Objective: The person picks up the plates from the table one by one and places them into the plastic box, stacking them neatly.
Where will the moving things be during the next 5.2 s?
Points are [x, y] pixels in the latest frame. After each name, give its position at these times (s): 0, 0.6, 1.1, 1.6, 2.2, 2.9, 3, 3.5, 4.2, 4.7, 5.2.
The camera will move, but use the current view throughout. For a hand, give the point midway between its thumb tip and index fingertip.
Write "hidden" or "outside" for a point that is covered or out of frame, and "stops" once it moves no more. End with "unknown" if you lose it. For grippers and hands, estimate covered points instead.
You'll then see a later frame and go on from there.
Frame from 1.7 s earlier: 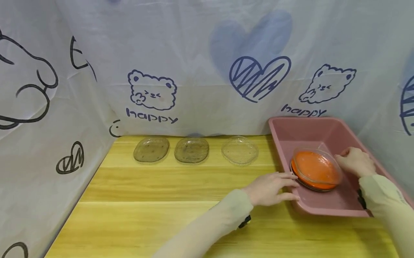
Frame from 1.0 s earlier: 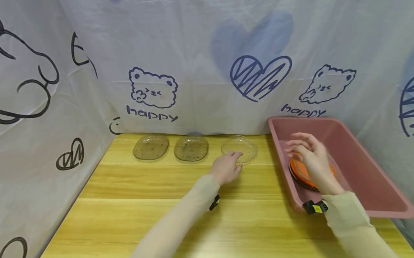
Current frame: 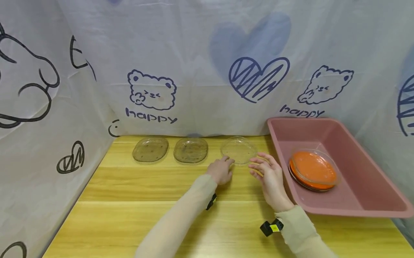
clear plastic plate: [239, 150] [235, 154] [227, 168] [217, 176] [214, 177] [214, 177] [214, 177] [213, 179] [210, 182] [209, 181] [213, 174]
left hand: [230, 164] [227, 167] [216, 176] [202, 178] [192, 167] [195, 173] [195, 173] [193, 174] [195, 170] [196, 166] [197, 161]
right hand: [253, 157] [249, 158] [242, 158] [238, 159] [234, 158] [235, 160] stops

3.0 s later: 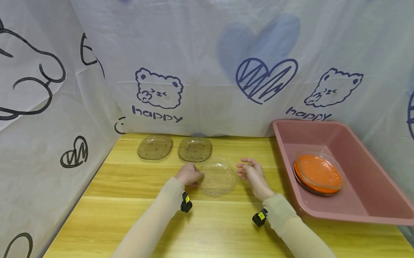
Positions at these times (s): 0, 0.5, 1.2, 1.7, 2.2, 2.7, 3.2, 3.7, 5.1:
clear plastic plate: [217, 177] [217, 179] [213, 182] [213, 181] [217, 174] [221, 170] [226, 170] [227, 171] [236, 166]
left hand: [199, 173] [197, 174] [198, 169] [200, 166] [201, 160] [205, 157] [210, 156] [212, 157] [209, 161]

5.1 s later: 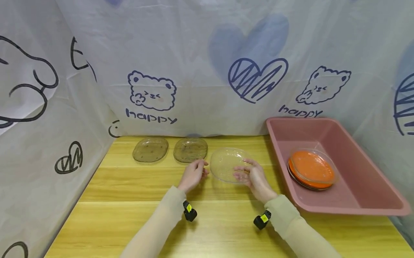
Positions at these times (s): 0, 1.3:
clear plastic plate: [231, 166] [260, 141]
left hand: [205, 161] [225, 154]
right hand: [241, 162] [269, 136]

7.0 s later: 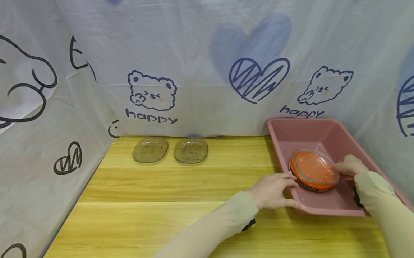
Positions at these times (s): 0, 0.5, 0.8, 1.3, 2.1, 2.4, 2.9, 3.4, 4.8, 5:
smoky brown transparent plate: [191, 150] [191, 150] [191, 150] [191, 150] [191, 150] [191, 151] [191, 151] [193, 152] [201, 169] [201, 169]

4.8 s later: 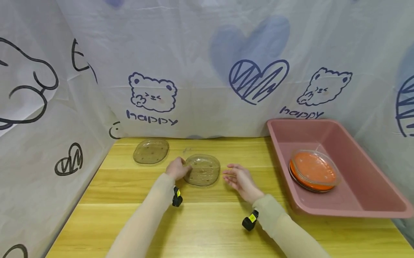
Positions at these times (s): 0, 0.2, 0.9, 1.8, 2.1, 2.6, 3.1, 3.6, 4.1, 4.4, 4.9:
smoky brown transparent plate: [201, 170] [202, 170] [203, 172] [208, 172] [212, 171] [217, 171] [220, 170] [222, 171] [223, 172] [224, 172] [227, 168]
left hand: [188, 163] [188, 163] [190, 167] [194, 165] [197, 164] [202, 163] [206, 163] [207, 164] [207, 164] [206, 162] [203, 158]
right hand: [226, 166] [225, 166] [227, 168] [232, 165] [235, 164] [233, 161] [232, 162] [230, 164] [230, 166] [231, 166] [235, 163]

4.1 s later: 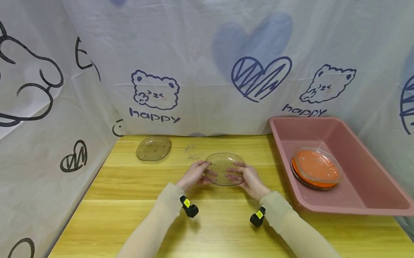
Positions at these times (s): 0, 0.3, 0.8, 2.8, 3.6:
smoky brown transparent plate: [225, 169] [226, 169] [229, 166] hidden [320, 141]
left hand: [210, 161] [208, 160] [205, 155] [254, 159] [291, 174]

